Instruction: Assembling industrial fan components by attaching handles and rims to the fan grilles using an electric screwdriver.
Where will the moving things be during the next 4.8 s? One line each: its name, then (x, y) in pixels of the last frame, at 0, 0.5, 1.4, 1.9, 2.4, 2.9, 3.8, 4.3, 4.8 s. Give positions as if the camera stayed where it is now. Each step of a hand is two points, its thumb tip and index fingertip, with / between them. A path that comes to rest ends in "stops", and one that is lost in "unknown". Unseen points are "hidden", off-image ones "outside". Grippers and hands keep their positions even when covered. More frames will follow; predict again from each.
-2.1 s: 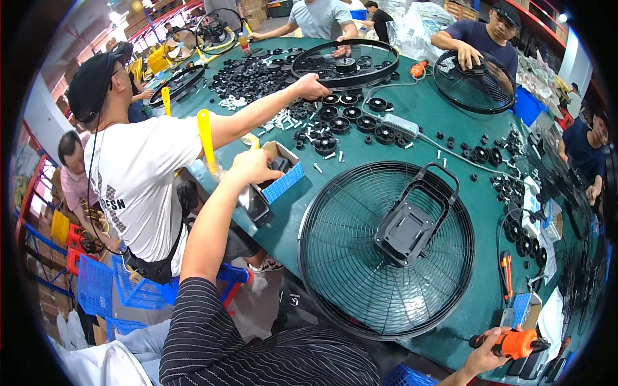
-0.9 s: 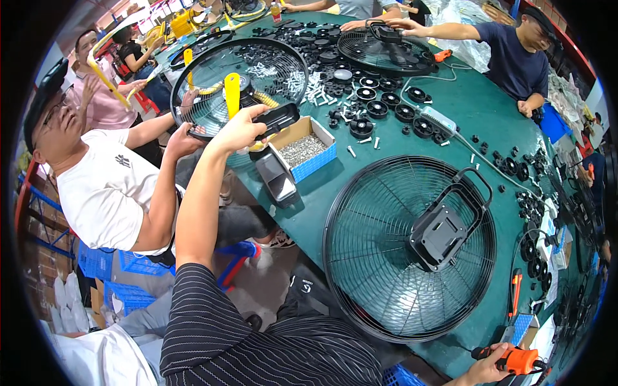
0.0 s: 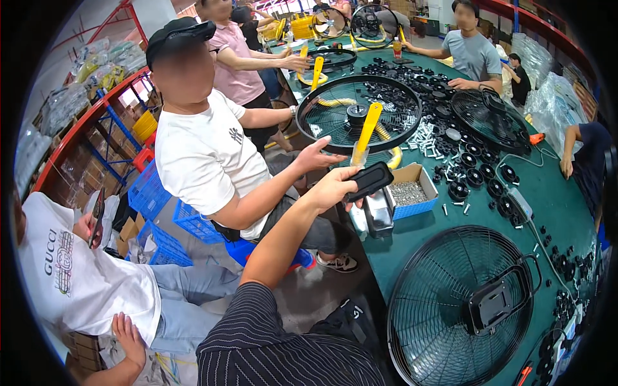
black plastic cover: (369, 180) (363, 194) (372, 176) (396, 181) (430, 230) (429, 284) (407, 291) (408, 292) (407, 197)
blue cardboard box of screws: (408, 191) (408, 191) (408, 191) (408, 196) (422, 219) stops
left hand: (360, 190)/(372, 181) (359, 197)/(364, 197) (364, 175)/(369, 170) (393, 178)/(388, 174) (409, 233)/(424, 213) (409, 287)/(420, 266) (384, 286)/(401, 274) (393, 291)/(407, 276) (389, 192)/(403, 184)

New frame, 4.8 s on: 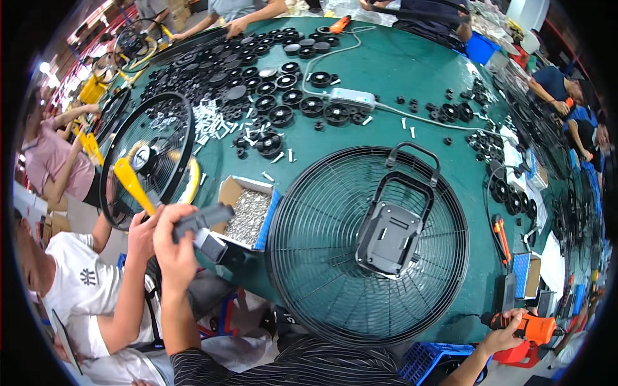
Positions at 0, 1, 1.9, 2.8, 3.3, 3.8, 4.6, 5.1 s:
black plastic cover: (205, 220) (242, 166) (264, 175) stops
orange electric screwdriver: (526, 327) (531, 320) (529, 320) hidden hidden (536, 277) hidden hidden
left hand: (188, 231)/(191, 213) (231, 160)/(230, 155) (248, 169)/(252, 163) (254, 220)/(255, 215) (252, 210)/(254, 199) (262, 203)/(262, 197) (257, 212)/(259, 208) (303, 304)/(300, 297)

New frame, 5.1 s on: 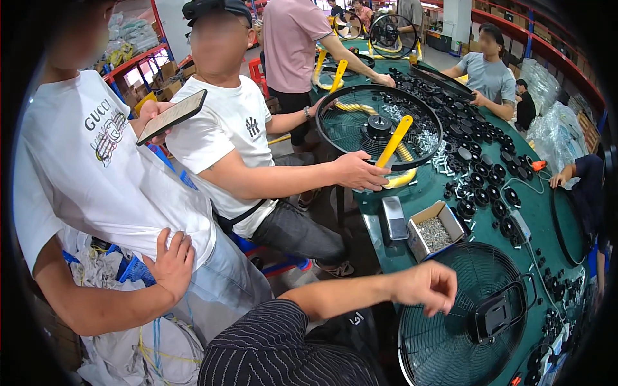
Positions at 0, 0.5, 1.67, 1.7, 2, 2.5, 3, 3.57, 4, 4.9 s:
left hand: (446, 308)/(448, 302) (429, 377)/(430, 378) outside outside outside outside outside (484, 378)/outside stops

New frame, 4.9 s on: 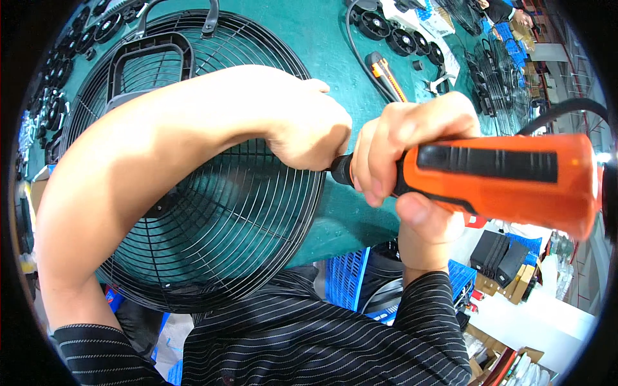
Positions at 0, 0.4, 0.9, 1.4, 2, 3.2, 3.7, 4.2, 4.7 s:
orange electric screwdriver: (473, 176) (476, 209) (452, 218) (448, 217) hidden hidden hidden (326, 353) (405, 377)
black fan grille with handle: (193, 162) (213, 212) (187, 172) (178, 160) (161, 160) stops
small silver screw: hidden hidden hidden hidden hidden hidden hidden (259, 312) (283, 303)
left hand: (308, 156)/(321, 158) (227, 194)/(268, 118) (219, 305)/(182, 272) (207, 293)/(169, 254) (75, 211)/(67, 204) (239, 324)/(238, 315) (236, 318)/(236, 306) (251, 319)/(253, 309) (267, 305)/(281, 300)
right hand: (391, 220)/(412, 116) (467, 202)/(494, 149) (437, 194)/(462, 165) (428, 199)/(456, 174) (416, 170)/(445, 167) unknown

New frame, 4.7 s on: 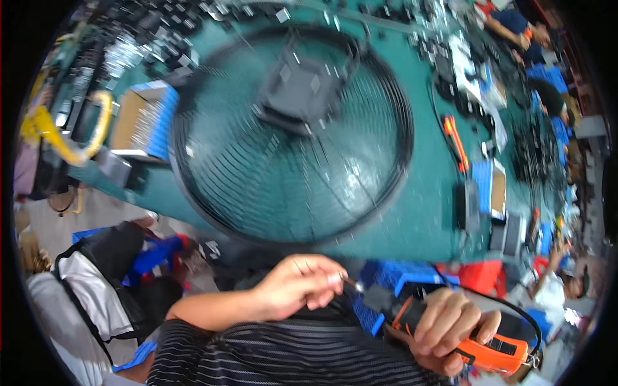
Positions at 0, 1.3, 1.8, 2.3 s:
orange electric screwdriver: (454, 333) (382, 272) (385, 263) (380, 275)
black fan grille with handle: (292, 135) (292, 135) (292, 135) (283, 172)
small silver screw: (346, 279) (314, 228) (311, 227) hidden
left hand: (332, 276)/(343, 277) (315, 274)/(346, 255) (307, 299)/(323, 284) (274, 254)/(264, 209)
right hand: (452, 361)/(484, 330) (363, 304)/(402, 254) (361, 295)/(384, 255) (351, 309)/(372, 275)

